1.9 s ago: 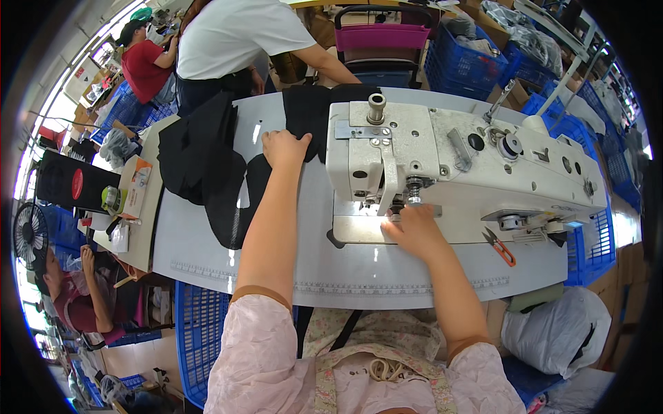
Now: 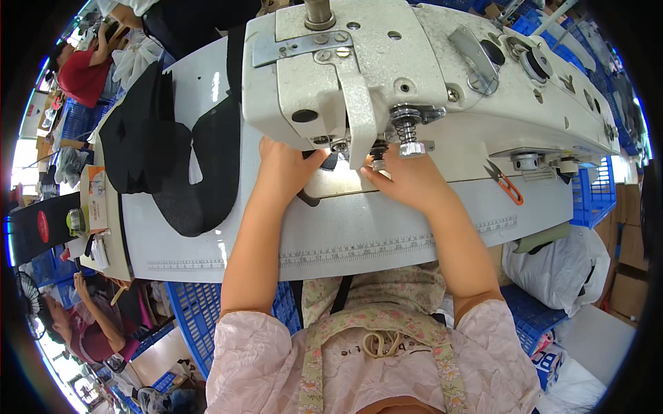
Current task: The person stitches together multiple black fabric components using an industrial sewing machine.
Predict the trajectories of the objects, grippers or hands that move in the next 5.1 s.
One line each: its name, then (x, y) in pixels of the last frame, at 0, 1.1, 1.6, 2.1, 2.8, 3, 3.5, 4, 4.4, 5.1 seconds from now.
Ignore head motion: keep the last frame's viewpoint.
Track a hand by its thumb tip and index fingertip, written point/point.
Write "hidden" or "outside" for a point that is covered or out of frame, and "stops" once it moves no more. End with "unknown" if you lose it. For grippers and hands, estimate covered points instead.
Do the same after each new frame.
black fabric piece: (316, 157) (317, 155) (313, 151) (314, 151) hidden hidden hidden (211, 151) (182, 193) (182, 193)
left hand: (324, 151)/(319, 137) (321, 149)/(317, 141) (317, 149)/(316, 140) (317, 148)/(316, 141) (316, 143)/(304, 151) (318, 143)/(308, 145) (319, 134)/(312, 132) (173, 183)/(165, 182) (212, 105)/(191, 93) (246, 84)/(234, 87)
right hand: (372, 172)/(380, 170) (374, 171)/(373, 166) (370, 171)/(376, 167) (370, 172)/(375, 166) (359, 170)/(368, 160) (358, 168)/(369, 157) (368, 169)/(376, 167) (367, 172)/(381, 165) (370, 167)/(391, 166) (363, 170)/(387, 164)

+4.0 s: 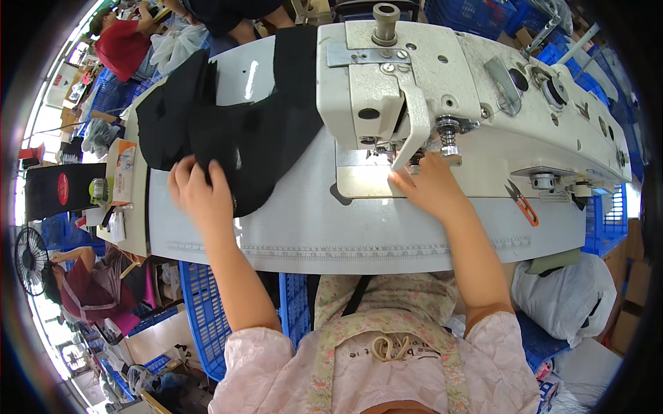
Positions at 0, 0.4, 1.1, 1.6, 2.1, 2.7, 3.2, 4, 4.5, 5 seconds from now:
black fabric piece: (254, 140) (221, 176) stops
black fabric piece: (296, 57) (296, 57) (297, 58) (296, 68) (325, 110) (360, 163) (360, 161) (358, 159) (350, 157) (349, 155)
left hand: (212, 164)/(204, 163) (260, 97)/(240, 83) (290, 84)/(278, 85) (340, 83)/(341, 77) (359, 130)/(359, 108) (357, 159)/(352, 141) (355, 157)/(354, 140) (356, 161)/(353, 148) (355, 157)/(354, 144) (359, 148)/(350, 144)
right hand: (397, 179)/(410, 175) (400, 175)/(419, 176) (394, 176)/(415, 174) (394, 170)/(412, 161) (401, 173)/(411, 169) (401, 179)/(404, 174) (402, 180)/(414, 181) (400, 182)/(406, 176) (400, 182)/(405, 176) (389, 182)/(419, 162)

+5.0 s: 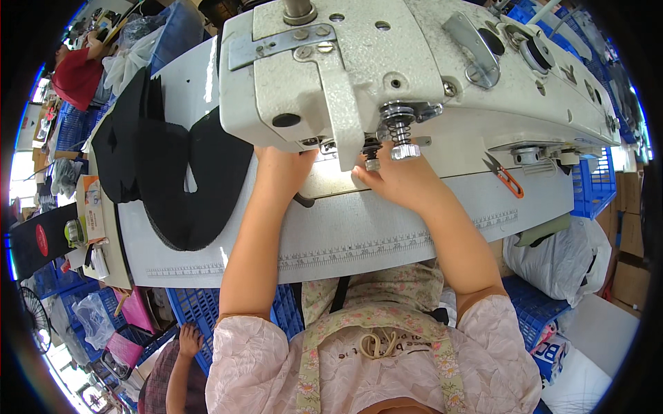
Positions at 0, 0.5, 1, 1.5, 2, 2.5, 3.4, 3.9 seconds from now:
black fabric piece: (305, 152) (274, 148) (243, 144) (210, 142) (176, 198) stops
black fabric piece: hidden hidden hidden (231, 57) (231, 57) (229, 42) (307, 155) (317, 165)
left hand: (316, 142)/(306, 139) (309, 150)/(307, 141) (307, 140)/(303, 127) (190, 149)/(178, 156) (214, 102)/(196, 96) (246, 80)/(229, 78) (304, 130)/(300, 111) (312, 160)/(301, 149)
right hand: (353, 175)/(384, 147) (362, 173)/(373, 169) (361, 172)/(372, 167) (364, 170)/(377, 164) (362, 168)/(380, 160) (359, 169)/(372, 158) (363, 162)/(373, 153) (366, 165)/(366, 157)

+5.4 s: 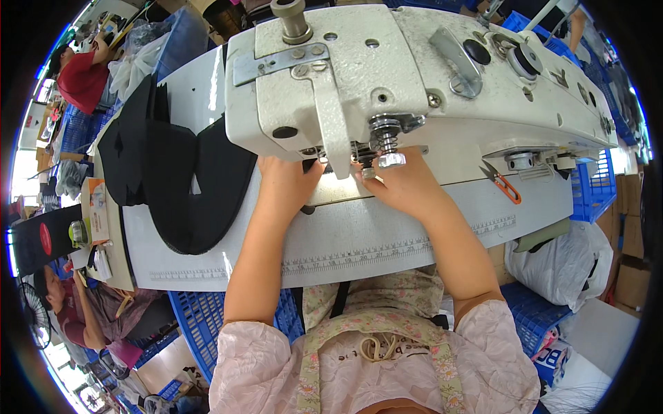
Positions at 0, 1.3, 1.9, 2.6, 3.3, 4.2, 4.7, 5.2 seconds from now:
black fabric piece: (311, 166) (307, 162) (252, 180) (190, 204) stops
black fabric piece: hidden hidden hidden (241, 79) (247, 45) (315, 176) (314, 170) (315, 169)
left hand: (320, 167)/(314, 152) (306, 157)/(308, 144) (303, 147)/(308, 138) (168, 207)/(149, 199) (279, 77)/(274, 72) (311, 173)/(303, 155) (313, 166)/(307, 150) (320, 171)/(315, 153)
right hand: (367, 179)/(364, 171) (364, 171)/(373, 171) (365, 173)/(375, 173) (363, 173)/(382, 171) (358, 171)/(375, 156) (369, 179)/(371, 173) (368, 177)/(369, 168) (361, 179)/(380, 169)

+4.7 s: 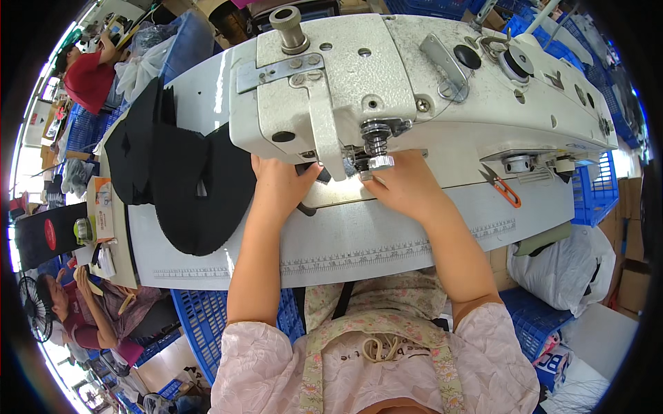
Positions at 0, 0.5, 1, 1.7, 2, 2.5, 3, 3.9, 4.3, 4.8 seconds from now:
black fabric piece: (316, 173) (317, 172) (313, 170) (307, 168) (307, 166) hidden hidden (202, 197) (196, 237) (240, 305)
stack of curved black fabric pieces: (198, 229) (198, 229) (198, 229) (198, 229) (198, 229) (198, 229) (198, 229) (198, 229) (191, 260) (242, 306)
left hand: (315, 169)/(309, 154) (322, 175)/(318, 157) (327, 170)/(313, 165) (313, 166)/(311, 153) (312, 165)/(312, 153) (313, 162)/(314, 149) (316, 155)/(317, 144) (192, 226)/(186, 229) (180, 249)/(172, 249) (241, 327)/(238, 334)
right hand: (368, 181)/(370, 172) (361, 182)/(380, 172) (367, 184)/(363, 175) (362, 179)/(373, 169) (367, 178)/(370, 174) (366, 176)/(368, 172) (369, 177)/(371, 172) (371, 175)/(361, 144) (374, 169)/(361, 142) (368, 172)/(358, 146)

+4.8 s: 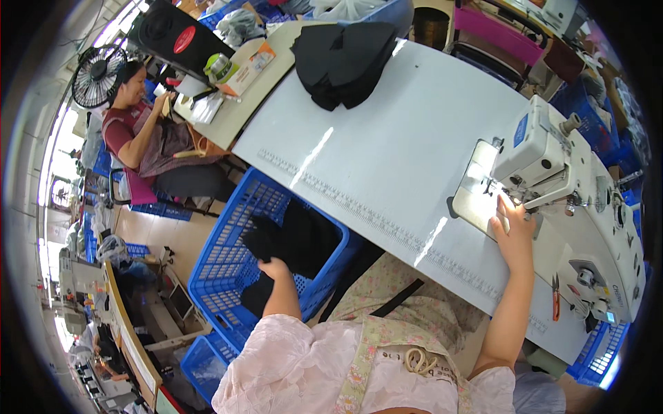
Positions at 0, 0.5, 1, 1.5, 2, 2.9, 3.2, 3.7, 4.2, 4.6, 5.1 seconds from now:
stack of curved black fabric pieces: (292, 240) (329, 234) (329, 234) hidden hidden hidden hidden hidden hidden hidden hidden
thick stack of black fabric pieces: (342, 62) (342, 62) (399, 58) (465, 73) (493, 84) stops
black fabric piece: hidden hidden hidden (458, 69) (466, 78) (472, 189) (471, 197) (473, 194) (473, 195) (471, 190) (468, 186)
left hand: (270, 255)/(261, 258) (273, 93)/(255, 84) (375, 63)/(360, 57) (427, 69)/(401, 56) (465, 87)/(459, 80) (480, 182)/(482, 168) (470, 189)/(471, 175) (470, 186)/(472, 177) (474, 193)/(472, 182) (474, 194)/(471, 184) (469, 189)/(474, 178)
right hand: (496, 222)/(502, 200) (498, 224)/(511, 216) (495, 221)/(507, 231) (496, 223)/(507, 229) (495, 219)/(507, 226) (494, 225)/(498, 224) (494, 226)/(496, 222) (495, 226)/(497, 219) (494, 227)/(496, 224) stops

